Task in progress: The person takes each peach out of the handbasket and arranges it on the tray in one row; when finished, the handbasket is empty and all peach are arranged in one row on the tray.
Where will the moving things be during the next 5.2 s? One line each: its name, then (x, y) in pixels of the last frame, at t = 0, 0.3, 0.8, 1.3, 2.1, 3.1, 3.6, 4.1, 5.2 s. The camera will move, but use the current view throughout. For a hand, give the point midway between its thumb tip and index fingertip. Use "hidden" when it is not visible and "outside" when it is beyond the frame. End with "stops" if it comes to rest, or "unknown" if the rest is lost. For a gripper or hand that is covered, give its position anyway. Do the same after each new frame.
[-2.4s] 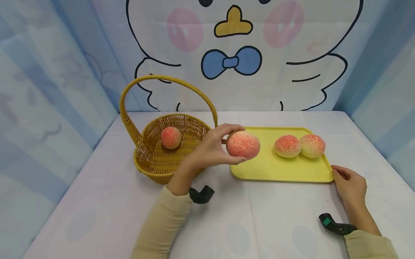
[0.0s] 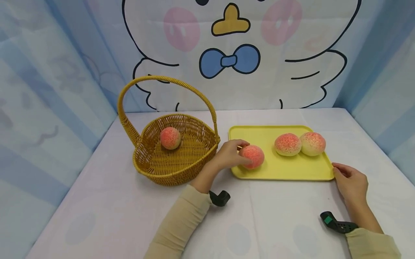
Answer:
pink peach: (252, 157) (253, 155) (257, 149) (260, 146) stops
left hand: (251, 153) (252, 151) (257, 145) (260, 142) (263, 141) (243, 133) (210, 129) (190, 117) (174, 128)

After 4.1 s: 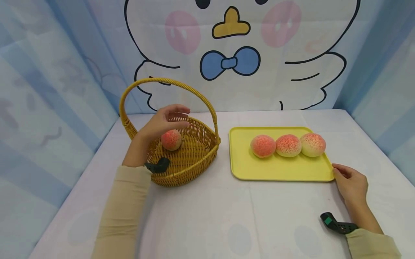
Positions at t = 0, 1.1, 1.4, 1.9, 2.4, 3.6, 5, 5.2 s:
pink and yellow peach: (171, 140) (171, 140) (171, 140) (171, 139) (172, 140) (208, 148) (243, 163) (244, 163)
left hand: (190, 118) (174, 129) (174, 134) (175, 137) (176, 138) (212, 147) (248, 161) (248, 162)

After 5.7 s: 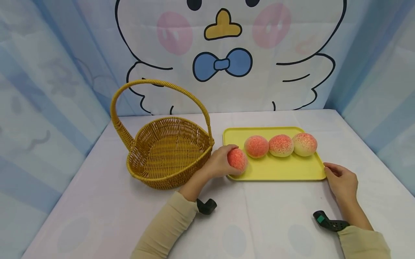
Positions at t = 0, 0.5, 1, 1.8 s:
pink and yellow peach: (237, 160) (237, 154) (237, 151) (235, 146)
left hand: (241, 159) (240, 154) (240, 149) (239, 144)

